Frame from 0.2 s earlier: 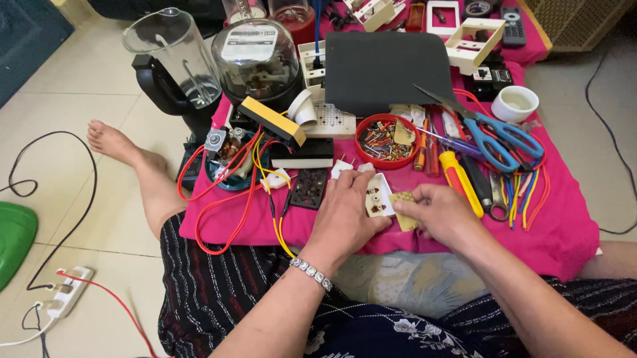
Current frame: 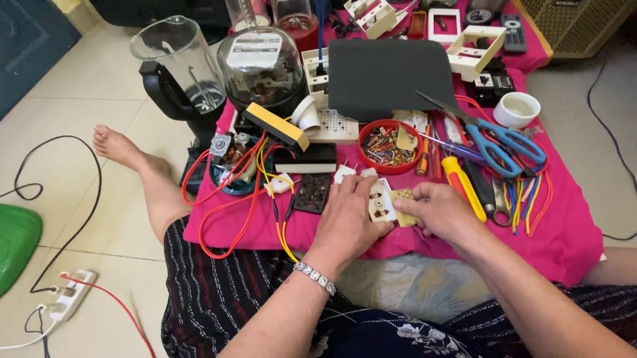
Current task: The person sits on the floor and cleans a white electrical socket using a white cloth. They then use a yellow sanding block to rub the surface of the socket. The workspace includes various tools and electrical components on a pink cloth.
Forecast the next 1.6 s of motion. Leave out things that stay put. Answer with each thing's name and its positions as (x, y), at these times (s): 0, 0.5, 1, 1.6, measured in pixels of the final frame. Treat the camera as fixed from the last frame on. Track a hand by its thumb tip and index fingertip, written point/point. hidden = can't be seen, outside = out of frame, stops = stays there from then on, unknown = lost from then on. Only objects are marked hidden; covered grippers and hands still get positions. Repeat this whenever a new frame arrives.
white electrical socket: (381, 201) (381, 201) (397, 180) (399, 192)
yellow sandpaper piece: (404, 207) (434, 177) (451, 186) (434, 185)
left hand: (392, 229)/(375, 178) (391, 228)/(373, 176) (400, 171)/(389, 161) (426, 213)/(395, 168)
right hand: (397, 204)/(407, 206) (430, 172)/(437, 170) (446, 181)/(449, 180) (431, 179)/(434, 179)

